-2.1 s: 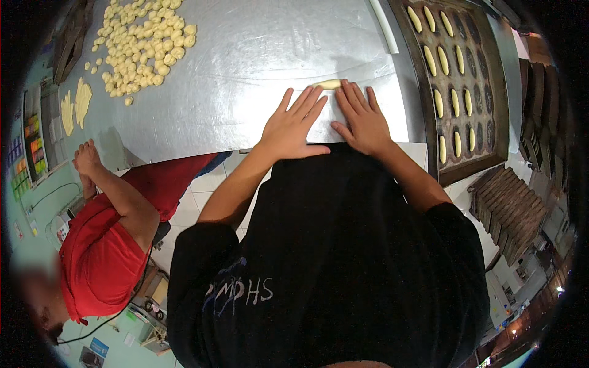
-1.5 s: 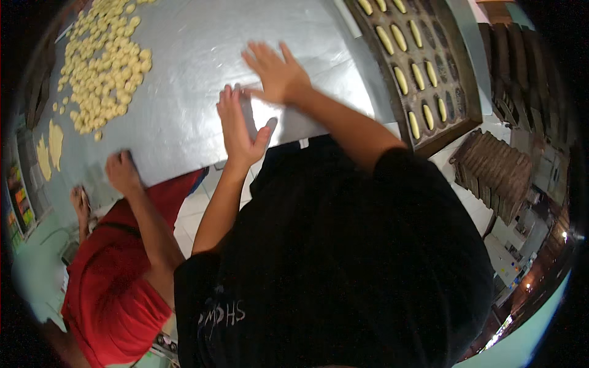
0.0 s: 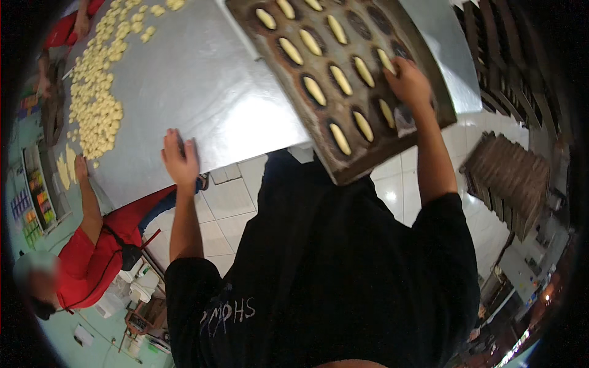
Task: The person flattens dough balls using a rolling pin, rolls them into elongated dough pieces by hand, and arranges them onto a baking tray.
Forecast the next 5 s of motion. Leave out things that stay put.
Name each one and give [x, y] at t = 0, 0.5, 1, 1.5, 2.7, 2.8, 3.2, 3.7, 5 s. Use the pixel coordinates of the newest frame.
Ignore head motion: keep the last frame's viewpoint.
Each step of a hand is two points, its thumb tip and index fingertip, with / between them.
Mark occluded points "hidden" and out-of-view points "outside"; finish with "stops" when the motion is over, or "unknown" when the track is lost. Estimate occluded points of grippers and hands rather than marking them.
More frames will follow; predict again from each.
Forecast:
white rolling pin: [239, 33] [240, 12] [255, 26] [221, 68] [222, 78] [225, 78] [223, 78] [239, 67] [241, 28]
yellow dough piece: [145, 38] [145, 38] [148, 39] hidden [203, 91] [207, 90] [205, 87] [201, 91] hidden
left hand: [191, 142]/[177, 130] [201, 125]/[193, 113] [164, 40]/[157, 32] [205, 112]/[191, 88] [197, 73]/[185, 57] [199, 75]/[189, 57] [199, 77]/[191, 61] [218, 119]/[187, 92] [232, 82]/[205, 63]
right hand: [385, 70]/[394, 59] [241, 53]/[234, 36] [269, 68]/[268, 46] [249, 88]/[247, 72] [210, 65]/[224, 35] [213, 65]/[227, 35] [217, 61]/[227, 35] [253, 91]/[240, 73] [248, 154]/[246, 141]

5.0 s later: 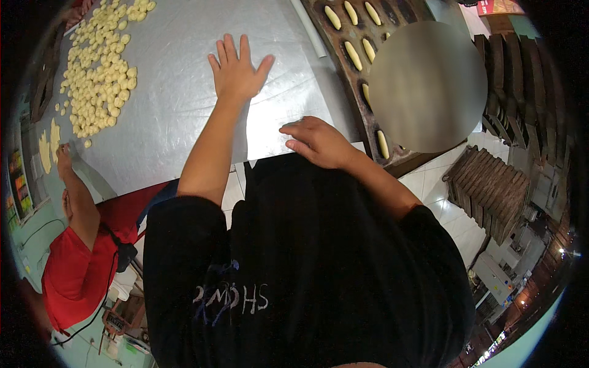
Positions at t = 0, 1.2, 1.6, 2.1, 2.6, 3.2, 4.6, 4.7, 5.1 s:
white rolling pin: [308, 26] [308, 26] [308, 26] [308, 26] [308, 26] [296, 6] [243, 99] [245, 112] [264, 51]
yellow dough piece: hidden hidden [416, 50] [415, 50] [404, 46] stops
yellow dough piece: outside outside outside outside outside outside [242, 90] stops
left hand: [274, 69]/[246, 42] [217, 85]/[212, 75] [217, 88]/[206, 77] [220, 89]/[209, 78] [236, 85]/[225, 72] [198, 1]/outside [242, 116]/[216, 90] [252, 143]/[223, 111] [259, 114]/[233, 65]

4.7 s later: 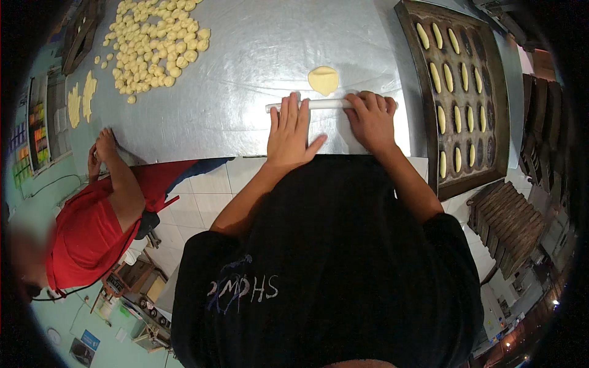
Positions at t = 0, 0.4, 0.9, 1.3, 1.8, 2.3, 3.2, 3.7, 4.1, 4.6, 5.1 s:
white rolling pin: [329, 104] [361, 50] [361, 50] [361, 50] [361, 50] [361, 50] [357, 43] [344, 70] [323, 74] [333, 60] [395, 31]
yellow dough piece: [323, 80] [323, 82] [329, 90] [335, 98] [344, 80] [458, 42] [467, 45] stops
yellow dough piece: hidden hidden hidden hidden hidden hidden hidden hidden [323, 78] [321, 77] [325, 90]
left hand: [325, 136]/[301, 97] [336, 109]/[319, 53] [356, 84]/[331, 53] [363, 54]/[338, 20] [297, 82]/[279, 63] [293, 84]/[279, 65] [216, 51]/[209, 48] [332, 116]/[334, 87] [310, 59]/[287, 34] [323, 125]/[299, 79] [321, 138]/[315, 90]
right hand: [348, 110]/[349, 87] [322, 78]/[329, 53] [343, 152]/[338, 127] [360, 135]/[356, 119] [351, 82]/[352, 78] [459, 55]/[467, 49] [371, 85]/[375, 54] [383, 98]/[383, 81] [335, 61]/[346, 33] [369, 90]/[367, 72] [326, 123]/[329, 90]

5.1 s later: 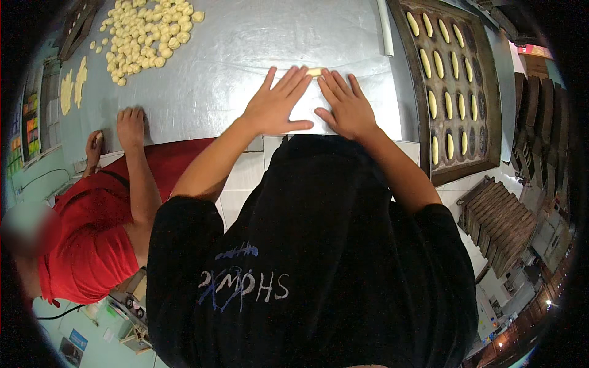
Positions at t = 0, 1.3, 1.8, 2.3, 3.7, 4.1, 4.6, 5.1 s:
white rolling pin: [385, 25] [385, 25] [385, 25] [385, 25] [343, 89] [334, 64] [394, 46] [394, 46]
yellow dough piece: [315, 72] [328, 71] [473, 144] stops
left hand: [309, 121]/[305, 73] [265, 86]/[250, 69] [257, 86]/[242, 76] [271, 95]/[263, 79] [312, 103]/[317, 79] [311, 60]/[306, 36] [330, 104]/[314, 52] [302, 119]/[294, 87]
right hand: [315, 106]/[319, 73] [333, 76]/[332, 70] [470, 147]/[474, 143] [466, 136]/[474, 130] [362, 100]/[358, 81] [339, 43]/[356, 21] [349, 77]/[347, 53] [300, 90]/[314, 52]

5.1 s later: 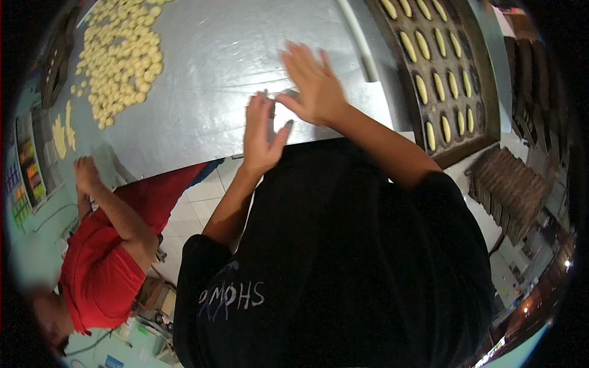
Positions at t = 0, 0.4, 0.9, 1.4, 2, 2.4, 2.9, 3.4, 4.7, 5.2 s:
yellow dough piece: [306, 85] [310, 93] [289, 89] [470, 74] [471, 77] [471, 77] [471, 77] [471, 77] [463, 70] [462, 76]
left hand: [287, 129]/[273, 100] [252, 118]/[233, 99] [251, 108]/[228, 95] [227, 107]/[209, 100] [287, 41]/[252, 26] [315, 85]/[284, 39] [310, 96]/[286, 39] [299, 94]/[285, 41] [310, 89]/[288, 57] [305, 92]/[288, 60]
right hand: [279, 101]/[285, 59] [249, 111]/[246, 73] [302, 85]/[301, 81] [471, 88]/[472, 84] [366, 231]/[367, 215] [413, 270]/[403, 260] [435, 340]/outside [476, 340]/[476, 356] [464, 80]/[466, 75] [460, 84]/[467, 77]

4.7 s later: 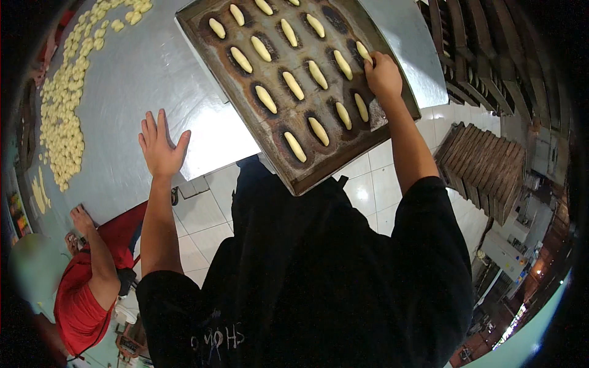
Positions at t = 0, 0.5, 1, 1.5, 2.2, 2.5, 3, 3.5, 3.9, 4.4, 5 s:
white rolling pin: [199, 60] [199, 60] [199, 60] [199, 60] [202, 53] [207, 69] [164, 134] [164, 129] [149, 69] stops
yellow dough piece: hidden hidden hidden hidden [86, 135] [87, 124] [161, 122] [162, 117] [170, 119] [163, 128] [156, 139]
left hand: [186, 132]/[160, 111] [183, 137]/[160, 114] [185, 134]/[161, 113] [201, 133]/[181, 112] [91, 134]/[86, 132] [91, 126]/[86, 120] [161, 151]/[153, 127] [172, 148]/[154, 122] [185, 129]/[159, 85] [155, 164]/[133, 143] [149, 166]/[129, 145]
right hand: [366, 62]/[370, 55] [359, 69]/[369, 57] [360, 62]/[364, 48] [315, 61]/[318, 46] [217, 89]/[212, 62] [229, 96]/[233, 72] [196, 135]/[187, 121] [184, 127]/[178, 103] [163, 105]/[168, 79] [147, 133]/[144, 101] [145, 122]/[148, 110]

